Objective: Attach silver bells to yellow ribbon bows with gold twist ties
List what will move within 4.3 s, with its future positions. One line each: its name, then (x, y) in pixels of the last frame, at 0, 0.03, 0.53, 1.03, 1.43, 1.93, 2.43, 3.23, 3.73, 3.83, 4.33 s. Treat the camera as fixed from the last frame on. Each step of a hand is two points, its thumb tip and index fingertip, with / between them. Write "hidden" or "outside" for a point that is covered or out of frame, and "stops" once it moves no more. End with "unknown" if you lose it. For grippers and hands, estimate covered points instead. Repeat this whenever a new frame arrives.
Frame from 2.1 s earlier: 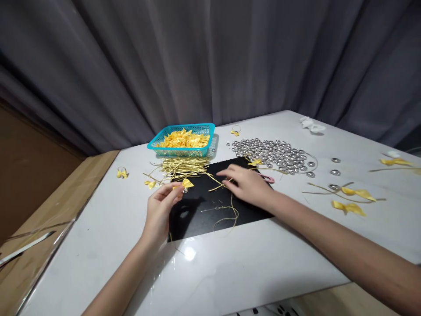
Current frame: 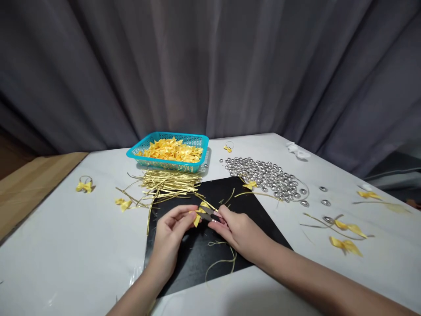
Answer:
pink-handled thread snips: (213, 218) (213, 218) (213, 218) (213, 222) (215, 223) (215, 224) (216, 224) (215, 227) stops
left hand: (198, 212)/(196, 208) (198, 212)/(195, 207) (202, 212)/(190, 207) (200, 211)/(187, 208) (200, 211)/(190, 209) (198, 211)/(188, 209) (201, 212)/(191, 211) (199, 212)/(183, 214) (199, 211)/(181, 218) stops

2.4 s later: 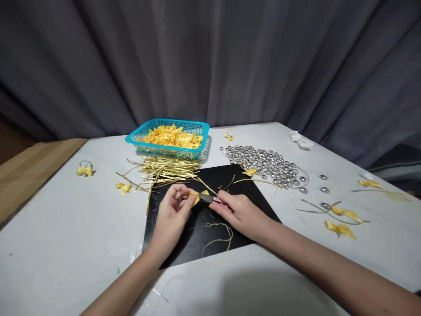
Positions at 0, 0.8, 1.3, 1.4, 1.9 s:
left hand: (199, 193)/(190, 192) (197, 193)/(182, 195) (197, 192)/(180, 199) stops

